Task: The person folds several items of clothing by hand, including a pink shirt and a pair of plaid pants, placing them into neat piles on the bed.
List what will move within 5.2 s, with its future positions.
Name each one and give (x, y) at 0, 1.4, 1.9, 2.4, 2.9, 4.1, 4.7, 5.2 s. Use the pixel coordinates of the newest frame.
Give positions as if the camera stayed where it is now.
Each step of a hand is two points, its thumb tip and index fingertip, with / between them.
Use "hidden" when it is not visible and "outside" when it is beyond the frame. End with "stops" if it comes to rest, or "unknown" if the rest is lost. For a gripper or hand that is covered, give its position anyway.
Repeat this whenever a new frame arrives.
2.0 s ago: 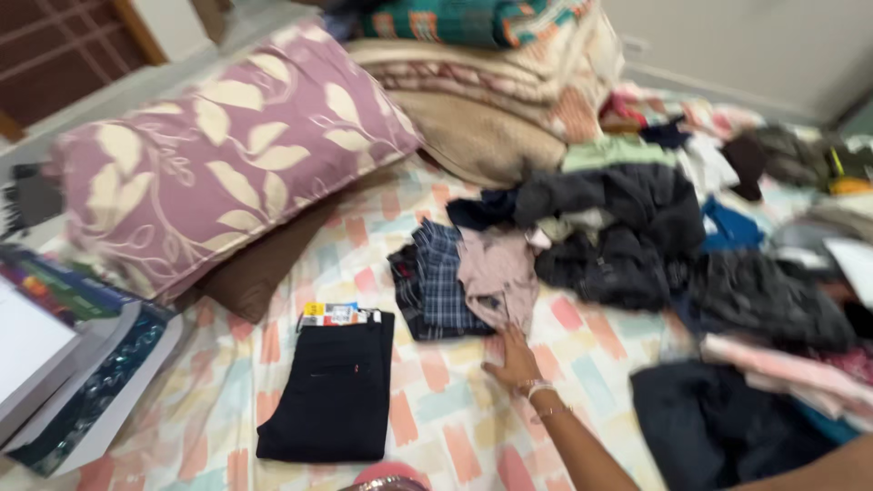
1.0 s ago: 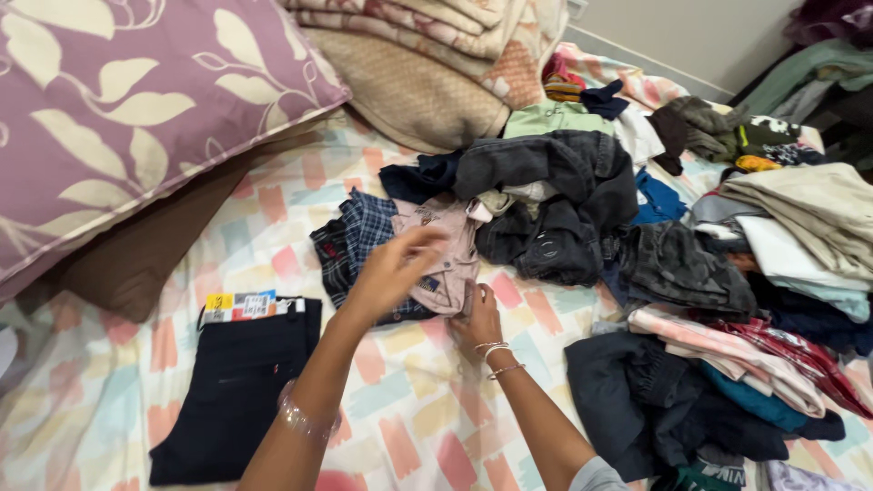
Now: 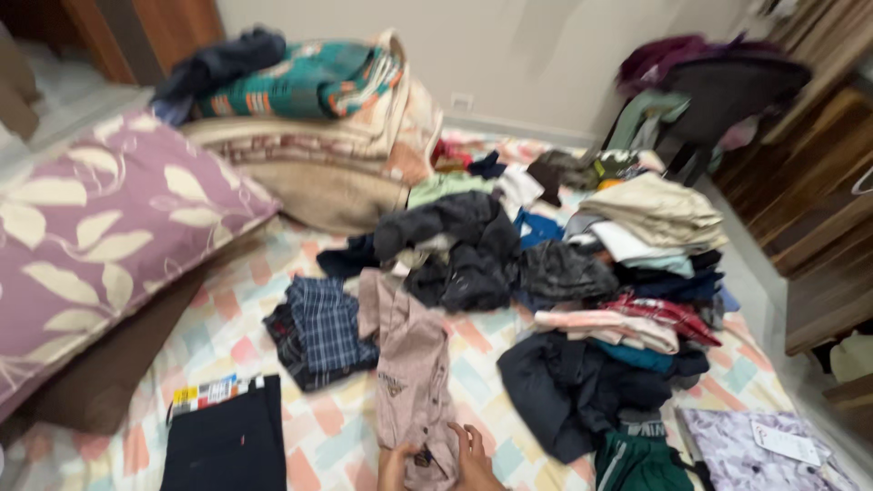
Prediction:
pink long-sleeved shirt: (413, 382) (489, 422) (480, 431) (492, 485) (498, 387) (449, 305) (436, 409) (434, 452)
left hand: (415, 430)/(414, 422) (361, 419)/(362, 414) (393, 413)/(415, 406) outside/(388, 459) (324, 324)/(323, 316) (272, 354)/(275, 340) (315, 486)/(316, 478) outside
right hand: (443, 479)/(446, 419) outside/(529, 455) outside outside (697, 356)/(685, 339) (626, 354)/(634, 344) outside outside

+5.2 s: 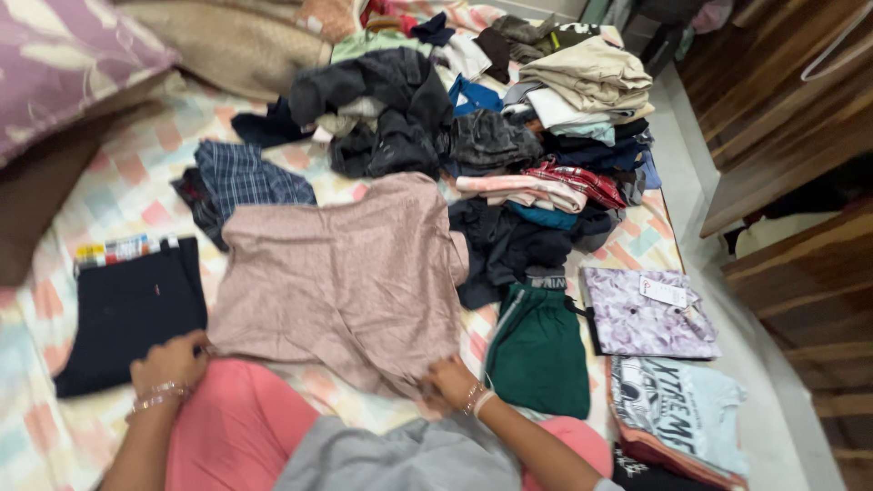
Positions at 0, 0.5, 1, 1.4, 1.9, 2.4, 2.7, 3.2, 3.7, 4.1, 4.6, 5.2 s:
pink long-sleeved shirt: (344, 289) (351, 272) (345, 251) (336, 253) (322, 240) (322, 240) (321, 256) (326, 258) (326, 258) (326, 258) (326, 258) (332, 261)
left hand: (211, 350)/(209, 345) (211, 315)/(209, 312) (235, 197)/(234, 203) (229, 185)/(223, 191) (329, 275)/(321, 243) (266, 320)/(254, 286) (229, 354)/(248, 335) (254, 345)/(275, 328) (284, 311)/(288, 308) (283, 277)/(274, 249) (313, 268)/(312, 239) (313, 267)/(310, 246)
right hand: (428, 395)/(423, 383) (473, 363)/(468, 351) (443, 163)/(451, 163) (416, 156)/(421, 153) (356, 259)/(360, 234) (351, 324)/(365, 282) (335, 403)/(324, 393) (316, 335)/(313, 303) (392, 292)/(403, 278) (375, 263)/(393, 237) (330, 254)/(339, 228) (334, 271)/(346, 240)

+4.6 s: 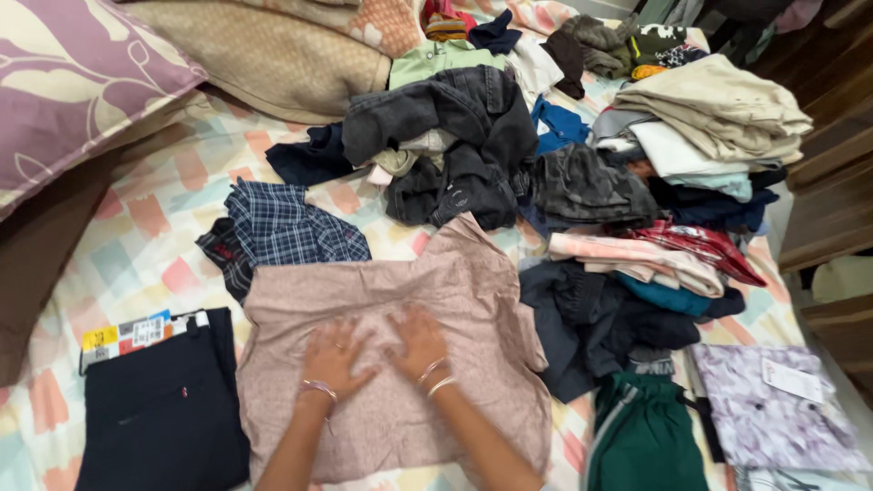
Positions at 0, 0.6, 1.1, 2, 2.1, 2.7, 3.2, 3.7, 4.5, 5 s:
pink long-sleeved shirt: (382, 357) (391, 359) (387, 363) (389, 333) (385, 329) (382, 330) (383, 330) (386, 322) (419, 331) (397, 345)
left hand: (369, 369)/(365, 329) (367, 364)/(360, 332) (309, 447)/(308, 426) (280, 383)/(269, 367) (280, 381)/(268, 366) (269, 368)/(267, 359) (374, 404)/(373, 371) (313, 388)/(303, 352) (471, 204)/(476, 211) (386, 271)/(404, 257)
right hand: (387, 347)/(396, 312) (393, 369)/(406, 329) (517, 478)/(497, 431) (489, 332)/(501, 315) (485, 345)/(501, 309) (479, 268)/(480, 263) (393, 393)/(399, 359) (487, 347)/(503, 336) (472, 371)/(479, 355) (450, 352)/(465, 313)

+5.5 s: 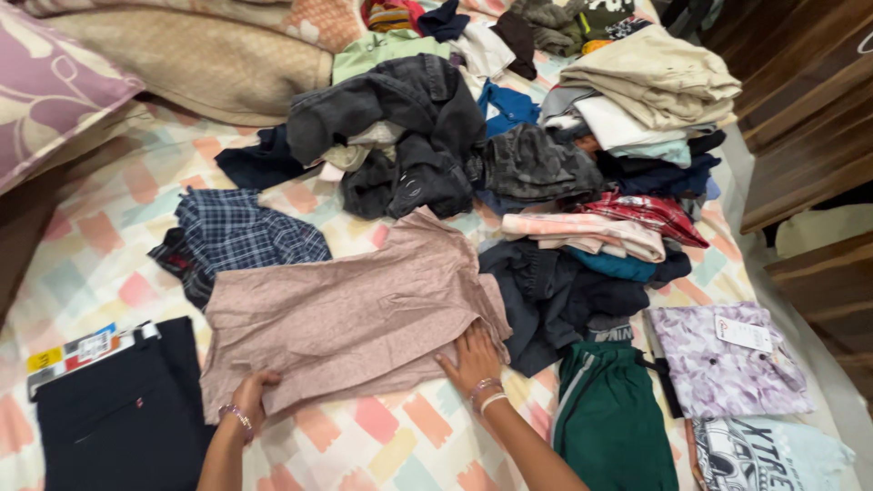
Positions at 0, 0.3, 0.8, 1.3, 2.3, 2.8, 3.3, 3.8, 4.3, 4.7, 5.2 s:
pink long-sleeved shirt: (357, 325) (360, 323) (363, 322) (362, 322) (363, 324) (364, 318) (366, 335) (361, 335) (366, 339) stops
left hand: (277, 373)/(278, 372) (300, 374)/(261, 353) (294, 376)/(256, 360) (289, 371)/(273, 362) (253, 312)/(229, 288) (267, 275)/(264, 248) (237, 352)/(247, 329) (234, 356)/(239, 330) (235, 345)/(237, 335) (216, 329)/(234, 328) (236, 326)/(223, 309)
right hand: (437, 356)/(461, 324) (449, 375)/(463, 351) (420, 305)/(423, 282) (410, 279)/(421, 280) (453, 261)/(465, 247) (423, 208)/(428, 208) (471, 333)/(462, 308) (431, 266)/(444, 260) (622, 329)/(568, 315) (495, 322)/(504, 311) (455, 265)/(467, 268)

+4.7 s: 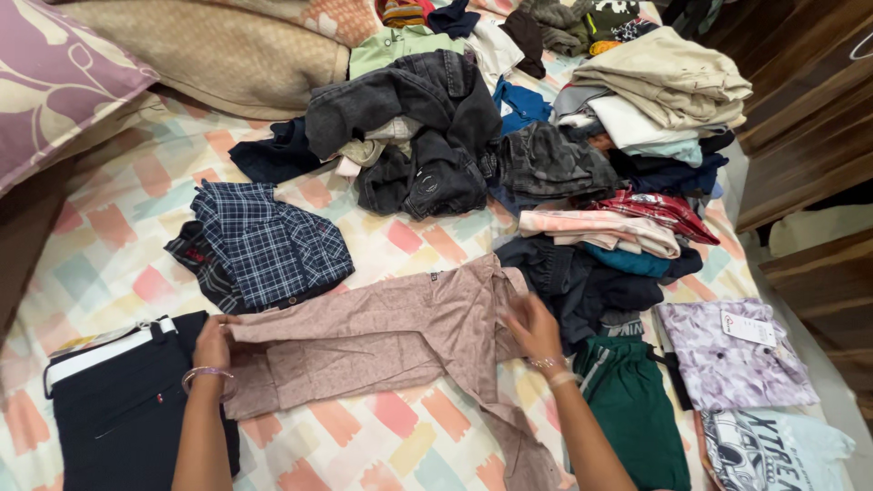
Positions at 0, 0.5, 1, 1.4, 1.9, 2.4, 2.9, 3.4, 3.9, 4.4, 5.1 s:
pink long-sleeved shirt: (375, 337) (379, 336) (378, 328) (379, 339) (393, 392) (382, 386) (394, 387) (392, 388) (392, 388) (375, 389) (404, 413)
left hand: (224, 326)/(242, 324) (245, 323)/(231, 306) (287, 354)/(211, 360) (271, 399)/(239, 380) (265, 381)/(219, 395) (246, 361)/(230, 365) (249, 343)/(246, 339) (366, 363)/(369, 333) (286, 355)/(265, 323) (456, 402)/(451, 406) (478, 474)/(479, 421)
right hand: (507, 317)/(515, 307) (465, 261)/(475, 264) (492, 308)/(538, 301) (502, 329)/(520, 323) (519, 369)/(540, 354) (481, 309)/(490, 309) (422, 335)/(422, 310) (357, 372)/(366, 333) (452, 340)/(468, 311) (514, 457)/(532, 427) outside

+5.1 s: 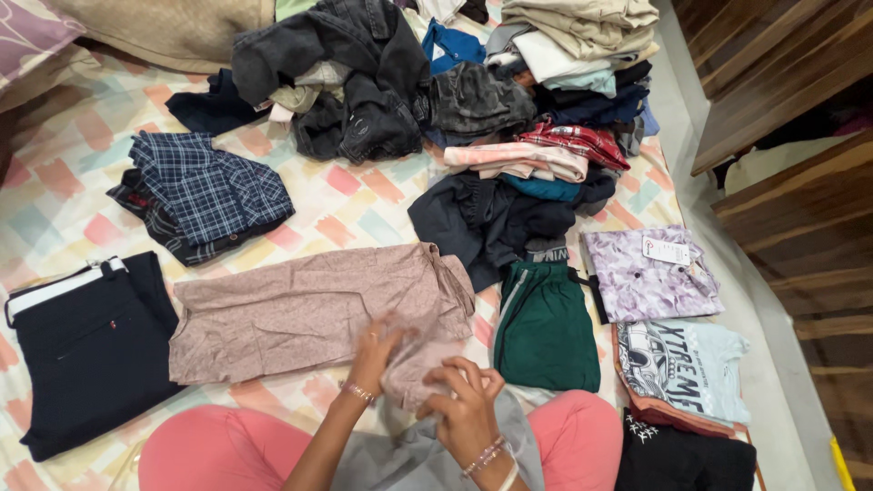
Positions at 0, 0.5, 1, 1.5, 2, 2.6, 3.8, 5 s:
pink long-sleeved shirt: (325, 311) (314, 303) (328, 302) (326, 304) (328, 306) (328, 306) (390, 296) (375, 294)
left hand: (403, 369)/(403, 325) (359, 291)/(357, 283) (251, 268)/(247, 268) (227, 303)/(223, 302) (228, 311)/(209, 311) (258, 303)/(239, 268) (376, 301)/(381, 286) (280, 293)/(266, 286)
right hand: (447, 411)/(431, 410) (398, 328)/(415, 278) (412, 275)/(418, 274) (379, 280)/(391, 271) (388, 280)/(420, 261) (393, 272)/(409, 244) (388, 281)/(379, 286) (302, 280)/(303, 274)

